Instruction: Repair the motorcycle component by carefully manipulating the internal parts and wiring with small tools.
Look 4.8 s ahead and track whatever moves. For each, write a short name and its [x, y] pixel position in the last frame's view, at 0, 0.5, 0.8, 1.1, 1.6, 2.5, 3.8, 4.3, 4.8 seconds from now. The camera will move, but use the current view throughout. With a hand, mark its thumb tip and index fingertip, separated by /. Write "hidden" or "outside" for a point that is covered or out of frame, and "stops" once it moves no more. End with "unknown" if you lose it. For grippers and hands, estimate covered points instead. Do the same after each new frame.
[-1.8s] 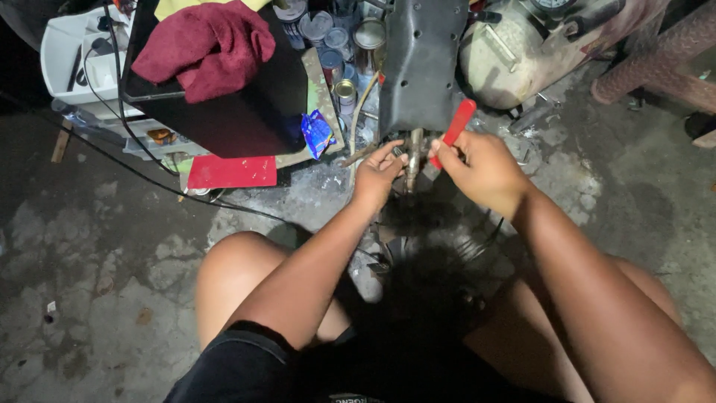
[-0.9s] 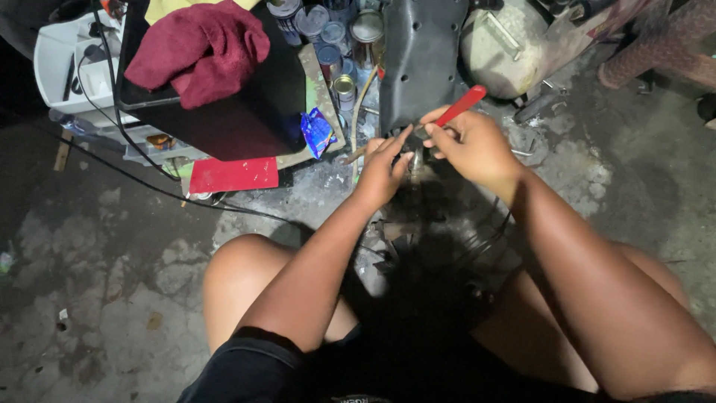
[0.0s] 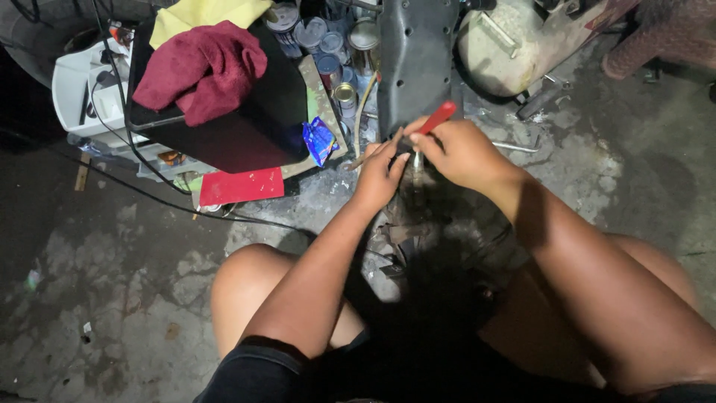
red-handled brush: [430, 123] [431, 123] [430, 121] [428, 127] [437, 147] [444, 119] [436, 127] [421, 137] [416, 140]
left hand: [402, 155]/[400, 127] [404, 155]/[400, 128] [406, 157]/[406, 136] [407, 155]/[409, 136] [406, 157]/[402, 130] [405, 159]/[404, 131] [393, 172]/[391, 174] [396, 181]/[389, 176] [397, 184]/[392, 183]
right hand: [413, 134]/[405, 127] [418, 128]/[412, 121] [415, 137]/[409, 131] [411, 140]/[407, 133] [412, 158]/[411, 145] [409, 150]/[416, 145] [425, 137]/[426, 138] [405, 142]/[404, 134] [401, 152]/[401, 147]

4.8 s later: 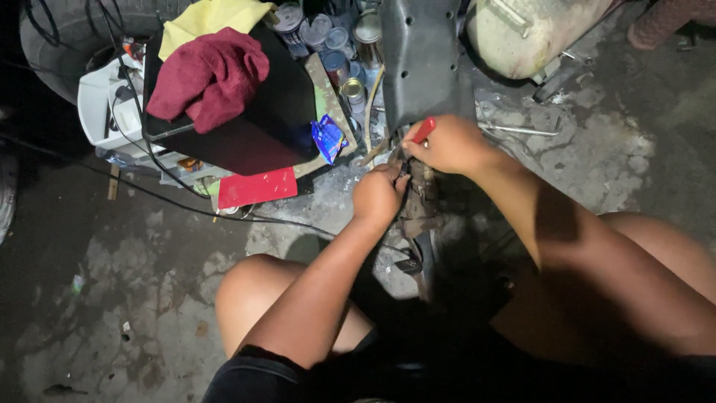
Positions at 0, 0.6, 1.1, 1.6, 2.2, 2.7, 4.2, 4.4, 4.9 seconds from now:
red-handled brush: [422, 133] [421, 128] [436, 112] [429, 126] [439, 149] [460, 149] [471, 145] [475, 141] [442, 128]
green wire connector: hidden hidden hidden hidden [379, 174] [404, 185] hidden hidden [399, 198]
left hand: [406, 179]/[401, 178] [408, 178]/[405, 174] [408, 178]/[406, 169] [396, 160]/[394, 158] [391, 181]/[375, 171] [416, 193]/[399, 178] [418, 165]/[409, 164] [414, 164]/[420, 172] [408, 161]/[417, 163]
right hand: [408, 146]/[407, 141] [404, 140]/[402, 138] [425, 111]/[425, 122] [417, 125]/[418, 133] [431, 157]/[442, 170] [451, 153]/[459, 168] [463, 147]/[480, 167] [465, 145]/[483, 163] [425, 130]/[417, 124]

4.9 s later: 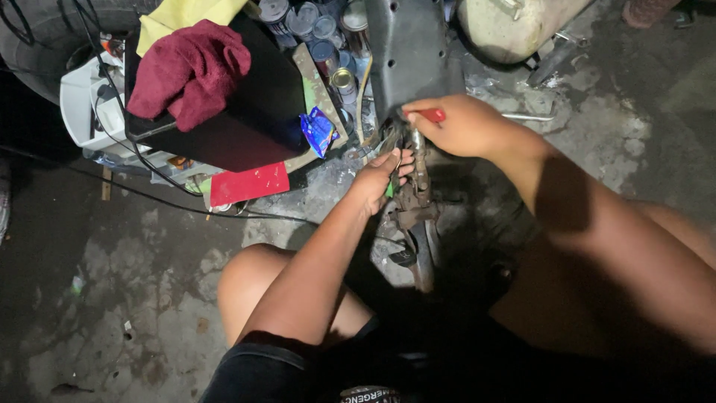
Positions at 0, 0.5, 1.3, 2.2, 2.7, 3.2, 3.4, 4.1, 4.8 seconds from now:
red-handled brush: [427, 115] [422, 117] [423, 114] [429, 106] [424, 117] [428, 109] [432, 120] [444, 133] [415, 184]
green wire connector: [390, 188] [401, 187] [403, 184] [403, 183] [402, 183] [401, 185] [392, 187] [382, 182] [373, 177]
left hand: [398, 150]/[408, 151] [398, 150]/[410, 151] [392, 148]/[408, 149] [392, 148]/[406, 149] [393, 148]/[408, 148] [396, 148]/[410, 150] [397, 146]/[407, 151] [412, 205]/[399, 177] [415, 252]/[398, 230]
right hand: [410, 118]/[403, 112] [412, 122]/[407, 136] [416, 111]/[405, 122] [420, 104]/[407, 118] [414, 113]/[407, 125] [418, 105]/[411, 129] [423, 130]/[430, 142] [429, 150]/[427, 145] [412, 186]/[410, 180]

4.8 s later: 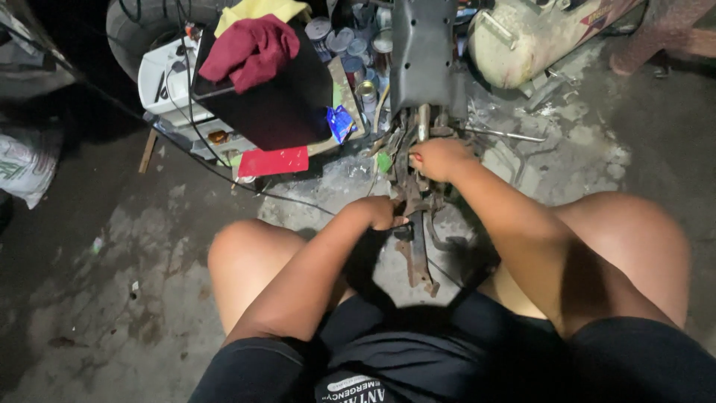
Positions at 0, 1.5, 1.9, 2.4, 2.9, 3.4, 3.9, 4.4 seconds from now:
red-handled brush: [416, 158] [419, 184] [439, 223] [379, 247] [387, 228] [374, 243] [387, 248] [411, 259]
left hand: [410, 220]/[398, 206] [412, 227]/[395, 220] [399, 228]/[391, 225] [372, 185]/[362, 178] [325, 190]/[319, 173] [336, 192]/[331, 174] [363, 178]/[360, 162] [351, 194]/[346, 178]
right hand: [413, 157]/[412, 156] [425, 197]/[422, 185] [438, 223]/[441, 223] [389, 271]/[402, 276] [393, 243]/[404, 236] [372, 251]/[384, 258] [365, 286]/[374, 282] [417, 263]/[418, 254]

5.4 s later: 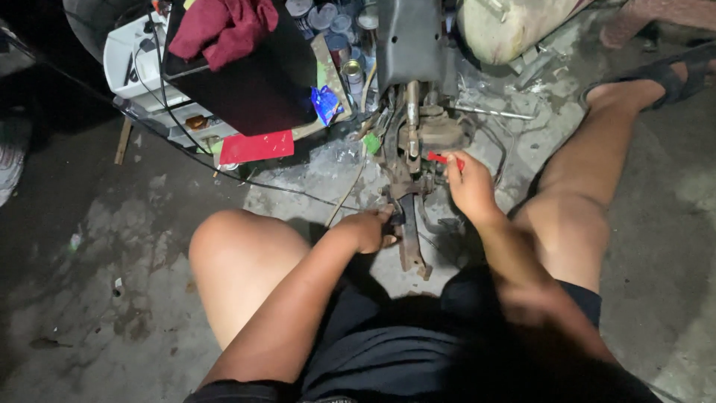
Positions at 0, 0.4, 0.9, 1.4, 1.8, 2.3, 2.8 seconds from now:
red-handled brush: [443, 160] [429, 160] [424, 162] [438, 165] [429, 170] [417, 173] [420, 170]
right hand: [453, 156]/[444, 156] [442, 165]/[434, 160] [430, 170]/[425, 165] [451, 166]/[442, 164] [439, 169]/[432, 170] [421, 178]/[421, 175] [426, 175]/[423, 172]

